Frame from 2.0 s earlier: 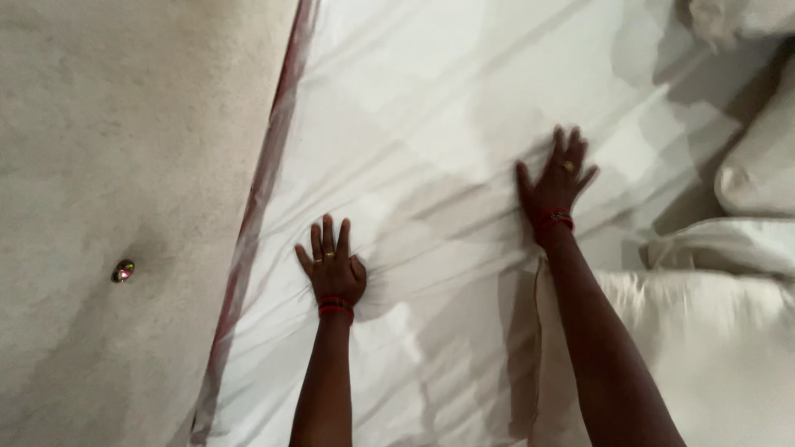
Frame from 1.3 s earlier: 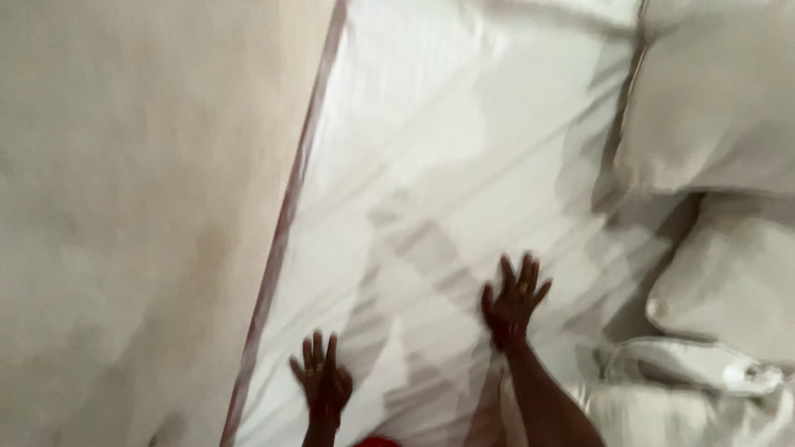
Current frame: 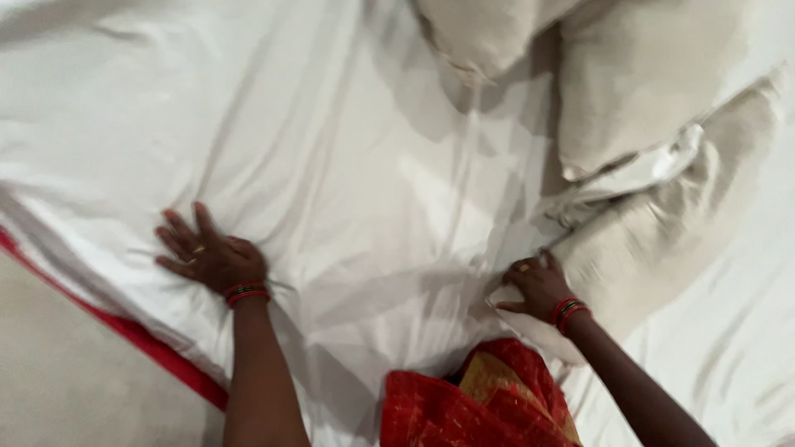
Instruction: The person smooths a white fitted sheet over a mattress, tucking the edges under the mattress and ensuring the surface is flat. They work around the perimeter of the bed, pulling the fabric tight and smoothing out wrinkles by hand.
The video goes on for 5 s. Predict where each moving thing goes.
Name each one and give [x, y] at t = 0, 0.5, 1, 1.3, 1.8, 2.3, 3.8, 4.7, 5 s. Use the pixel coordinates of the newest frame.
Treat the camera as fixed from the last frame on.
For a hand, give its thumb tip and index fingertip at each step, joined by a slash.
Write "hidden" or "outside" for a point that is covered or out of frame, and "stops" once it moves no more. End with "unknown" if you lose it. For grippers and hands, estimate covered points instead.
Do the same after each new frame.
white fitted sheet: [348, 211] [348, 211] [206, 95] [182, 35] outside outside outside outside outside
cream pillow: [652, 242] [720, 221] hidden hidden hidden hidden hidden hidden hidden
left hand: [229, 238]/[196, 199] [224, 237]/[191, 202] [227, 239]/[200, 205] [232, 238]/[203, 203] [214, 227]/[188, 192] outside outside outside outside
right hand: [498, 305]/[504, 277] [591, 291]/[590, 283] outside outside outside outside outside outside outside

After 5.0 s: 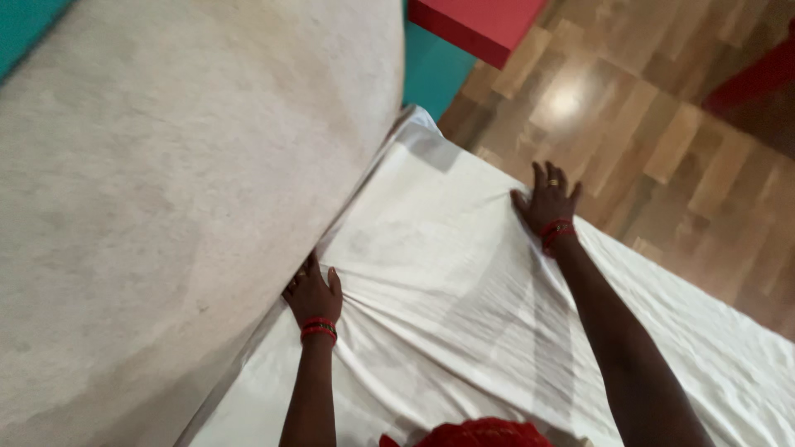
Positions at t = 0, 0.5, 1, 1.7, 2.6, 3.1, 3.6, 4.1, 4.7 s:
white fitted sheet: [435, 317] [414, 321] [412, 316] [403, 335] [364, 356] [363, 360] [379, 360] [380, 357] [388, 355]
left hand: [332, 270]/[308, 246] [327, 279]/[317, 251] [359, 243]/[340, 212] [358, 246]/[332, 217] [244, 396]/[222, 386] [280, 356]/[259, 326] [312, 284]/[294, 278] [313, 287]/[297, 271] [336, 268]/[311, 250]
right hand: [507, 194]/[526, 164] [374, 194]/[381, 157] [376, 180]/[387, 138] [363, 193]/[366, 161] [359, 199]/[366, 165] [357, 195]/[364, 166] [364, 193]/[366, 166] [325, 261]/[320, 229] [352, 223]/[348, 200]

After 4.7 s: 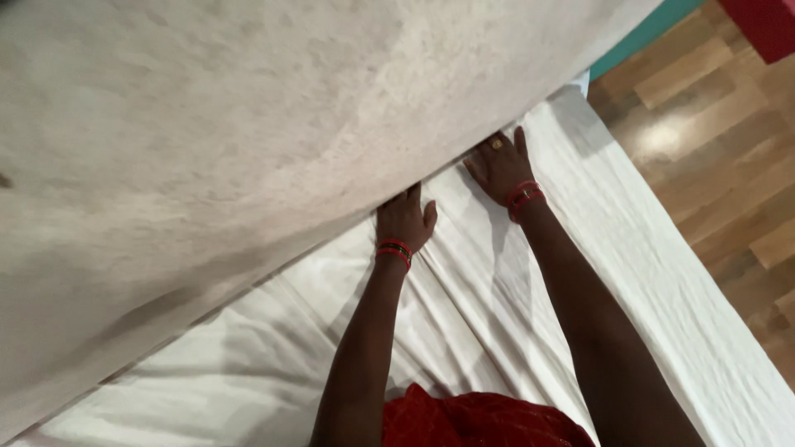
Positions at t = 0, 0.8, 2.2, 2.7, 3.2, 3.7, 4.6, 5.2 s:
white fitted sheet: [447, 310] [468, 307] [473, 290] [479, 285] [482, 300] [445, 300] [312, 353] [298, 378]
left hand: [433, 204]/[415, 175] [469, 190]/[453, 154] [469, 186]/[462, 147] [470, 181]/[465, 140] [470, 189]/[465, 148] [396, 206]/[391, 187] [426, 277]/[403, 235] [216, 361]/[176, 338]
right hand: [466, 166]/[471, 140] [499, 158]/[499, 128] [526, 118]/[537, 94] [509, 127]/[518, 104] [462, 163]/[491, 106] [458, 179]/[486, 118] [398, 211]/[401, 180] [398, 208]/[401, 178]

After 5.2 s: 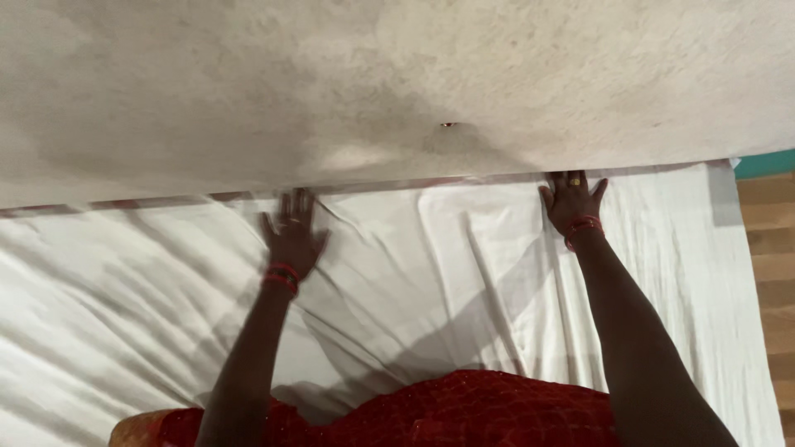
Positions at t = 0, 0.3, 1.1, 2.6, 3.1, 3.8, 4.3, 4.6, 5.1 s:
white fitted sheet: [385, 286] [389, 282] [372, 287] [345, 299] [298, 313] [254, 308] [245, 312] [247, 304] [263, 298]
left hand: [329, 231]/[309, 192] [362, 320]/[354, 309] [384, 203]/[375, 172] [335, 202]/[329, 177] [241, 289]/[234, 278] [206, 342]/[206, 337] [213, 274]/[223, 245] [228, 237]/[230, 207] [239, 204]/[233, 183]
right hand: [541, 189]/[553, 166] [487, 194]/[498, 167] [431, 207]/[452, 171] [360, 218]/[359, 181] [339, 225]/[349, 180] [314, 246]/[329, 194] [288, 224]/[289, 185] [279, 216]/[291, 182] [280, 224]/[294, 176]

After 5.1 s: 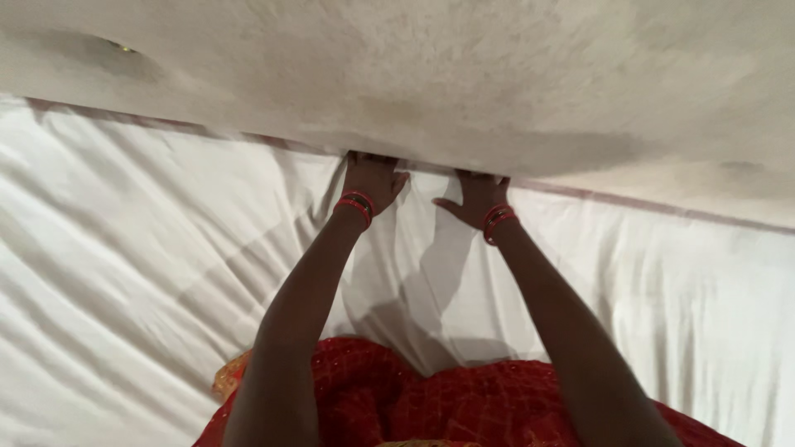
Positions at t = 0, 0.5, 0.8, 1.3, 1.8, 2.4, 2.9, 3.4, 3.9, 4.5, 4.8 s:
white fitted sheet: [404, 273] [423, 269] [427, 270] [444, 288] [453, 277] [471, 287] [474, 301] [417, 280] [385, 282] [348, 279] [343, 274]
left hand: [403, 174]/[396, 150] [433, 190]/[436, 162] [435, 175]/[429, 157] [504, 247]/[518, 211] [472, 201]/[466, 170] [499, 206]/[496, 176] [500, 270]/[503, 228] [362, 202]/[346, 161] [372, 192]/[361, 155] [286, 180]/[284, 152] [273, 162]/[264, 132]
right hand: [435, 203]/[457, 156] [472, 189]/[483, 175] [466, 191]/[490, 161] [516, 204]/[529, 179] [515, 201]/[527, 179] [537, 198]/[569, 179] [503, 210]/[503, 184] [489, 210]/[496, 178] [430, 218]/[437, 182] [388, 217]/[385, 184] [386, 216]/[383, 180]

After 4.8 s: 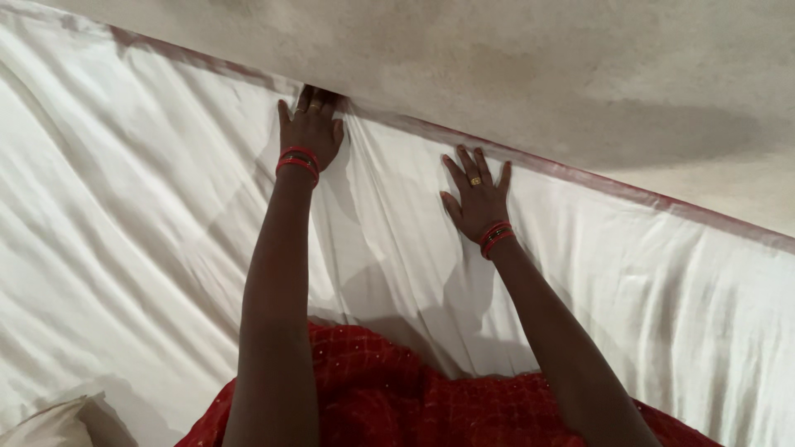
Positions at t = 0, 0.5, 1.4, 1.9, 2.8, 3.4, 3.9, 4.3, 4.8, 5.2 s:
white fitted sheet: [391, 248] [387, 250] [413, 256] [431, 268] [485, 276] [480, 265] [521, 291] [551, 297] [579, 304] [620, 320]
left hand: [337, 122]/[332, 91] [393, 127]/[385, 109] [416, 155]/[408, 116] [491, 201]/[504, 159] [532, 213]/[538, 172] [535, 192]/[533, 159] [573, 237]/[588, 207] [606, 239]/[629, 201] [615, 239]/[616, 197] [665, 284]/[694, 251]
right hand: [444, 194]/[448, 156] [444, 194]/[448, 156] [490, 185]/[505, 150] [514, 176]/[518, 152] [556, 200]/[584, 172] [556, 199]/[583, 177] [599, 209]/[618, 184] [629, 223]/[665, 195] [609, 262]/[649, 207] [687, 248]/[701, 207]

